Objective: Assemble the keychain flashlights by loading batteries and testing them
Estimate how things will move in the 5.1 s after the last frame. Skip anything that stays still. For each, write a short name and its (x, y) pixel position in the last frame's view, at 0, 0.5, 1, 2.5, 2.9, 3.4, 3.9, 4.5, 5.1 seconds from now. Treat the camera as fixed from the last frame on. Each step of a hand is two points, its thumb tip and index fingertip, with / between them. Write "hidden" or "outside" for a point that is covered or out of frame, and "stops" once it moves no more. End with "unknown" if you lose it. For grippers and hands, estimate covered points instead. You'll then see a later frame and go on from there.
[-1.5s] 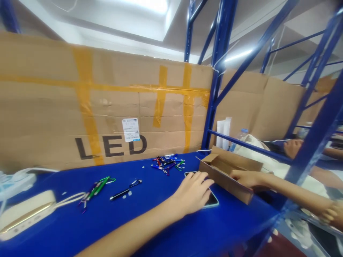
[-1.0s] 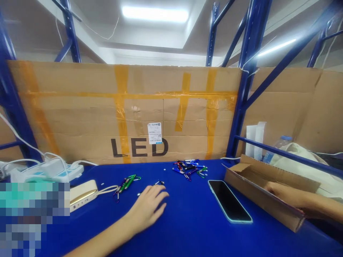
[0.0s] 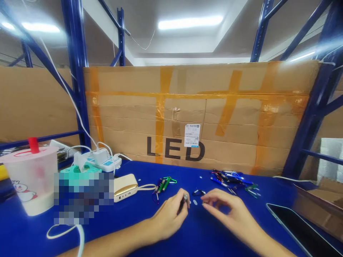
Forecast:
black pen flashlight: (183, 203) (185, 212) (191, 215) (179, 201) (180, 200) (185, 208) (185, 207) (185, 207) (183, 203)
black carabiner clip: (198, 193) (198, 193) (198, 193) (202, 198) (205, 199) (198, 218) (205, 205) (197, 210) (195, 206)
small silver end cap: (204, 192) (204, 192) (204, 192) hidden hidden hidden hidden hidden (193, 202)
left hand: (187, 201)/(190, 203) (190, 215)/(190, 217) (193, 222)/(194, 222) (188, 202)/(183, 203) (190, 202)/(183, 202) (199, 208)/(190, 212) (199, 209)/(189, 212) (199, 206)/(187, 210) (195, 200)/(187, 207)
right hand: (204, 205)/(202, 203) (196, 210)/(193, 207) (201, 211)/(193, 205) (204, 204)/(200, 200) (206, 199)/(204, 200) (204, 215)/(199, 214) (205, 204)/(200, 195) (201, 212)/(193, 206) (204, 211)/(198, 210)

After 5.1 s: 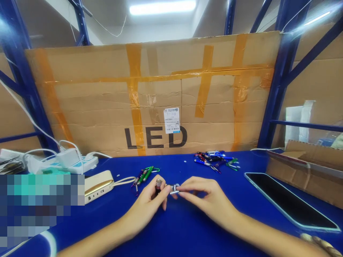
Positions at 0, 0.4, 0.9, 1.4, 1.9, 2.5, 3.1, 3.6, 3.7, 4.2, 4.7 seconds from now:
black pen flashlight: (158, 188) (160, 194) (160, 191) (159, 192) (162, 197) (165, 200) (156, 188) (160, 191) (161, 194) (161, 193) (165, 199)
black carabiner clip: (175, 190) (177, 197) (177, 190) (176, 196) (177, 200) (178, 207) (178, 190) (175, 196) (175, 195) (175, 194) (176, 201)
small silver end cap: (175, 187) (175, 186) (176, 185) hidden hidden (172, 211) (173, 188) (175, 200) (177, 198) hidden hidden
left hand: (171, 182)/(164, 192) (174, 191)/(164, 200) (176, 190)/(165, 196) (177, 191)/(167, 197) (173, 195)/(167, 202) (175, 199)/(171, 206) (174, 189)/(168, 187) (176, 193)/(166, 197) (175, 194)/(167, 198) (175, 191)/(167, 198) (174, 197)/(169, 206)
right hand: (180, 192)/(175, 193) (178, 201)/(173, 191) (182, 196)/(169, 195) (180, 201)/(174, 201) (177, 205)/(174, 195) (177, 209)/(182, 213) (180, 195)/(177, 199) (178, 195)/(167, 189) (178, 194)/(167, 190) (178, 193)/(168, 190) (177, 207)/(168, 198)

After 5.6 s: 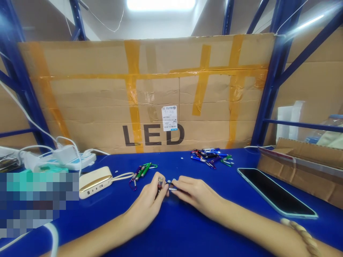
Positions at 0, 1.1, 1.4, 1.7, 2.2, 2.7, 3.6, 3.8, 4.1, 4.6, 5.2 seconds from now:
black pen flashlight: (160, 186) (161, 188) (165, 195) (166, 196) (166, 195) (163, 190) (162, 190) (162, 190) (162, 191) (163, 194) (160, 188)
black carabiner clip: (173, 187) (174, 190) (176, 195) (177, 196) (176, 193) (178, 192) (175, 194) (175, 194) (176, 193) (177, 190) (173, 188)
left hand: (168, 183)/(165, 190) (170, 187)/(167, 195) (172, 195)/(171, 202) (172, 195)/(170, 203) (170, 194)/(170, 200) (170, 190)/(167, 196) (168, 189)/(166, 197) (168, 190)/(165, 197) (168, 189)/(165, 197) (168, 192)/(167, 199) (166, 186)/(163, 191)
right hand: (174, 192)/(173, 193) (171, 198)/(163, 189) (173, 203)/(171, 208) (175, 201)/(175, 210) (174, 198)/(178, 210) (175, 196)/(172, 200) (173, 202)/(181, 211) (175, 201)/(179, 211) (174, 201)/(172, 208) (176, 195)/(181, 205) (175, 194)/(169, 191)

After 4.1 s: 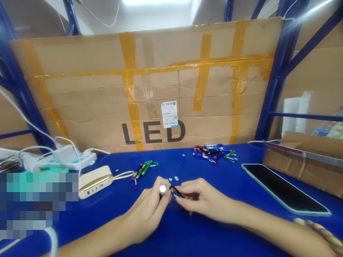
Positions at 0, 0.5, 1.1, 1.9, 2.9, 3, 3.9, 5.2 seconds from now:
black pen flashlight: (162, 191) (163, 194) (161, 187) (164, 193) (164, 193) (164, 196) (159, 187) (121, 156)
black carabiner clip: (177, 192) (178, 189) (174, 186) (180, 190) (174, 182) (174, 180) (176, 192) (182, 177)
small silver end cap: hidden hidden (168, 184) hidden (173, 192) (174, 194) (173, 193) (183, 163)
left hand: (169, 188)/(166, 197) (169, 192)/(168, 199) (166, 185)/(164, 190) (171, 190)/(168, 199) (172, 193)/(168, 197) (174, 197)/(170, 197) (175, 194)/(162, 188) (130, 157)/(124, 154)
right hand: (176, 200)/(173, 208) (178, 194)/(184, 205) (176, 193)/(171, 190) (179, 193)/(174, 193) (176, 189)/(171, 186) (177, 187)/(170, 183) (179, 191)/(168, 189) (193, 166)/(185, 165)

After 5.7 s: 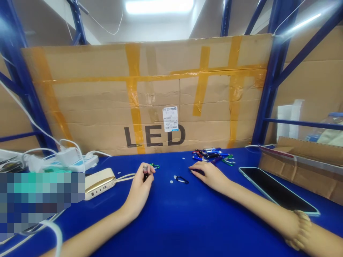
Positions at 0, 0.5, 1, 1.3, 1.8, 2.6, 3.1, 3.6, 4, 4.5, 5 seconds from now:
small open cardboard box: (303, 167) (303, 167) (303, 167) (303, 167) (303, 167) (303, 167) (303, 167) (328, 170) outside outside outside
black pen flashlight: (146, 173) (107, 145) (136, 165) (140, 167) (122, 150) (105, 147) (111, 148) (141, 176) (237, 184) hidden hidden
small silver end cap: (188, 167) (193, 167) (188, 177) stops
green keychain flashlight: (143, 173) (143, 173) (143, 173) (150, 178) (150, 178) (158, 175) stops
green keychain flashlight: (152, 166) (152, 166) (152, 166) (152, 166) (152, 166) (167, 170) (167, 166) stops
purple keychain flashlight: (138, 176) (138, 176) (138, 176) (143, 184) (143, 178) stops
left hand: (153, 173)/(150, 173) (118, 146)/(110, 144) (144, 169)/(139, 165) (148, 174)/(142, 169) (132, 147)/(124, 147) (117, 145)/(107, 145) (124, 148)/(112, 147) (150, 172)/(142, 176) (244, 188)/(248, 179) (295, 178)/(297, 178) (294, 186)/(302, 185)
right hand: (193, 171)/(188, 170) (194, 169)/(189, 166) (191, 176)/(188, 176) (195, 165)/(191, 167) (216, 141)/(211, 138) (160, 167)/(158, 168) (210, 148)/(207, 149) (340, 170)/(332, 177) (339, 184)/(312, 179) outside/(334, 193) outside/(323, 190)

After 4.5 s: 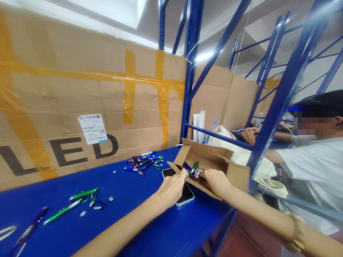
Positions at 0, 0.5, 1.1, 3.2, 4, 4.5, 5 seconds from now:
small open cardboard box: (209, 168) (208, 171) (207, 172) (144, 183) stops
black pen flashlight: hidden hidden hidden (155, 181) (44, 214) (25, 219) (17, 232)
green keychain flashlight: (63, 211) (63, 211) (63, 211) (63, 211) (65, 205) (62, 206) (57, 230)
purple keychain flashlight: (31, 228) (31, 228) (31, 228) (31, 228) (118, 193) (132, 170) (127, 178)
left hand: (184, 179)/(186, 177) (182, 185)/(187, 183) (181, 187)/(187, 185) (156, 190)/(158, 181) (59, 207)/(54, 209) (57, 210)/(44, 211) (41, 215)/(36, 225)
right hand: (206, 180)/(203, 180) (208, 181)/(199, 180) (203, 179)/(200, 179) (181, 146)/(189, 145) (110, 196)/(109, 198) (126, 170)/(127, 172) (111, 182)/(110, 181)

